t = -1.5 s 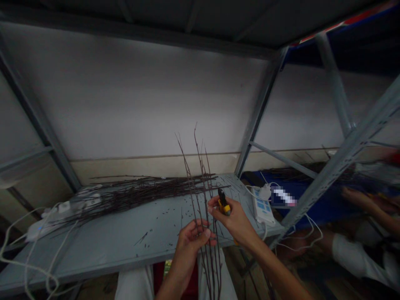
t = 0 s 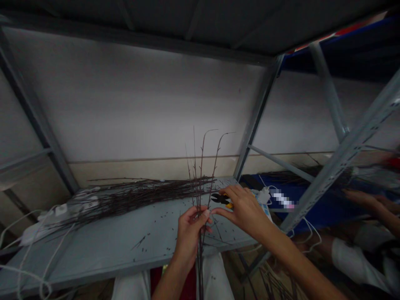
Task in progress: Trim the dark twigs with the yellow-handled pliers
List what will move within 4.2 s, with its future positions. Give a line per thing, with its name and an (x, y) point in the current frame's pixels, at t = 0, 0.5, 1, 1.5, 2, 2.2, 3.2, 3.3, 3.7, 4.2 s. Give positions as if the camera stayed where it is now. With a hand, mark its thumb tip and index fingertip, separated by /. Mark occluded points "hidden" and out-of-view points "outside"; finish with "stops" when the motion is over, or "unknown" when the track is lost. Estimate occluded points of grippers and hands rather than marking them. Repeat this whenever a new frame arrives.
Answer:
yellow-handled pliers: (226, 201) (223, 201) (228, 205) (228, 187) (232, 178) (232, 179) (230, 297) (229, 294) outside outside
dark branching twig: (201, 221) (204, 219) (200, 214) (204, 205) (205, 204) (204, 206) (209, 255) (210, 259) (209, 258) (208, 267)
left hand: (209, 212)/(207, 209) (211, 213)/(210, 211) (206, 212)/(204, 210) (211, 215)/(209, 213) (212, 216)/(211, 216) (210, 215)/(210, 215) (207, 229)/(202, 215) (204, 238)/(197, 220) (193, 256)/(191, 250) (212, 281)/(192, 259)
right hand: (214, 211)/(220, 197) (218, 204)/(219, 194) (213, 203)/(219, 210) (209, 186)/(212, 191) (215, 177)/(216, 179) (215, 178)/(216, 179) (210, 290)/(210, 291) (209, 290)/(209, 284) outside/(216, 294) (211, 296)/(216, 297)

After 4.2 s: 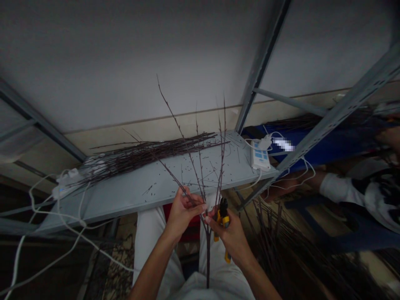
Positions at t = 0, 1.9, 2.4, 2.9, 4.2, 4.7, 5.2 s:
yellow-handled pliers: (224, 217) hidden hidden (250, 184) (236, 123) (234, 117) (239, 111)
dark branching twig: (205, 198) (194, 172) (189, 162) (194, 156) (205, 151) (204, 151) (209, 153)
left hand: (207, 206)/(190, 194) (193, 156)/(195, 159) (190, 147)/(194, 150) (201, 149)/(204, 152) (210, 153)/(214, 159) (208, 154)/(212, 159) (212, 152)/(216, 152)

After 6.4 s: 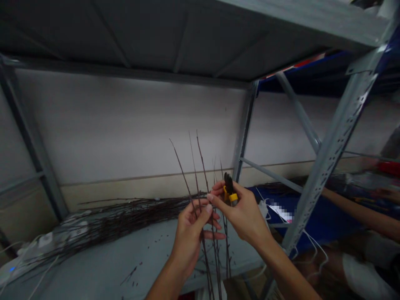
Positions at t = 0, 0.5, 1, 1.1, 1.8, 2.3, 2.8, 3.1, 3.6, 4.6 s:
yellow-handled pliers: (231, 193) (228, 196) (221, 188) (220, 190) (216, 193) (211, 197) (213, 184) (213, 185) (214, 184) (215, 189)
dark branching twig: (209, 223) (202, 219) (204, 220) (202, 218) (202, 217) (198, 216) (194, 204) (193, 203) (195, 212) (196, 259)
left hand: (210, 206)/(212, 203) (205, 203)/(206, 208) (206, 206)/(208, 210) (205, 206)/(207, 210) (206, 209)/(206, 212) (204, 211)/(202, 213) (198, 202)/(200, 208) (197, 203)/(201, 209) (198, 205)/(202, 210) unknown
right hand: (211, 195)/(214, 190) (218, 196)/(217, 190) (216, 185)/(210, 183) (215, 185)/(210, 184) (208, 186)/(206, 185) (201, 190)/(205, 195) (195, 185)/(198, 184) (195, 185)/(198, 187) (196, 184)/(200, 186) (198, 189)/(201, 192)

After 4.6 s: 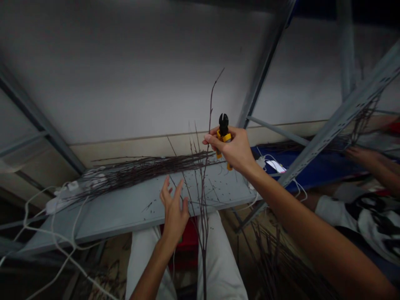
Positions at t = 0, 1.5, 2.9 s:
yellow-handled pliers: (224, 135) (218, 223) (221, 225)
dark branching twig: (204, 192) (201, 213) (200, 203)
right hand: (206, 136)/(209, 140) (202, 221)/(206, 220) (204, 223)/(211, 223)

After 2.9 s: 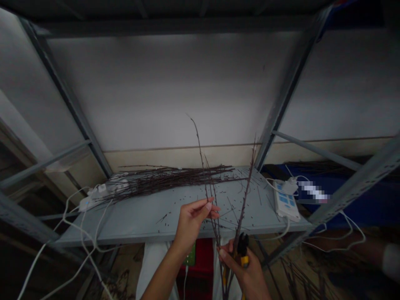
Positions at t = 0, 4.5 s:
yellow-handled pliers: (243, 257) (250, 264)
dark branching twig: (219, 225) (229, 222)
left hand: (212, 204)/(215, 200) (207, 210)/(209, 213)
right hand: (223, 250)/(231, 251) (233, 253)/(237, 251)

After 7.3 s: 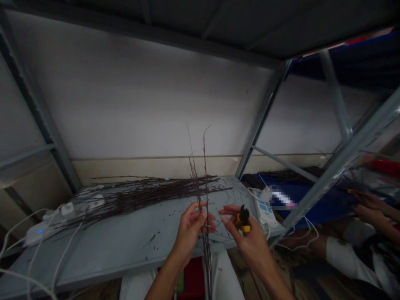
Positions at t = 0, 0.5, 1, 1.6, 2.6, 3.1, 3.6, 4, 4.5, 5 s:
yellow-handled pliers: (244, 223) (228, 201) (227, 201) (235, 200) (241, 203) (239, 204) (237, 204) (238, 207) (239, 205) (237, 203)
dark branching twig: (205, 218) (206, 218) (204, 216) (215, 229) (215, 228) (215, 223) (214, 219) (218, 220) (220, 226) (225, 239)
left hand: (207, 211)/(208, 206) (205, 211)/(208, 211) (204, 211)/(208, 211) (219, 245)/(212, 226) (219, 227)/(210, 226) (217, 218)/(210, 219) (217, 213)/(210, 213) (219, 213)/(210, 205) (222, 216)/(219, 211) (203, 230)/(182, 213)
right hand: (223, 216)/(226, 210) (209, 197)/(213, 197) (208, 197)/(214, 197) (219, 197)/(224, 198) (225, 198)/(229, 200) (221, 201)/(226, 202) (221, 200)/(226, 203) (222, 204)/(224, 203) stops

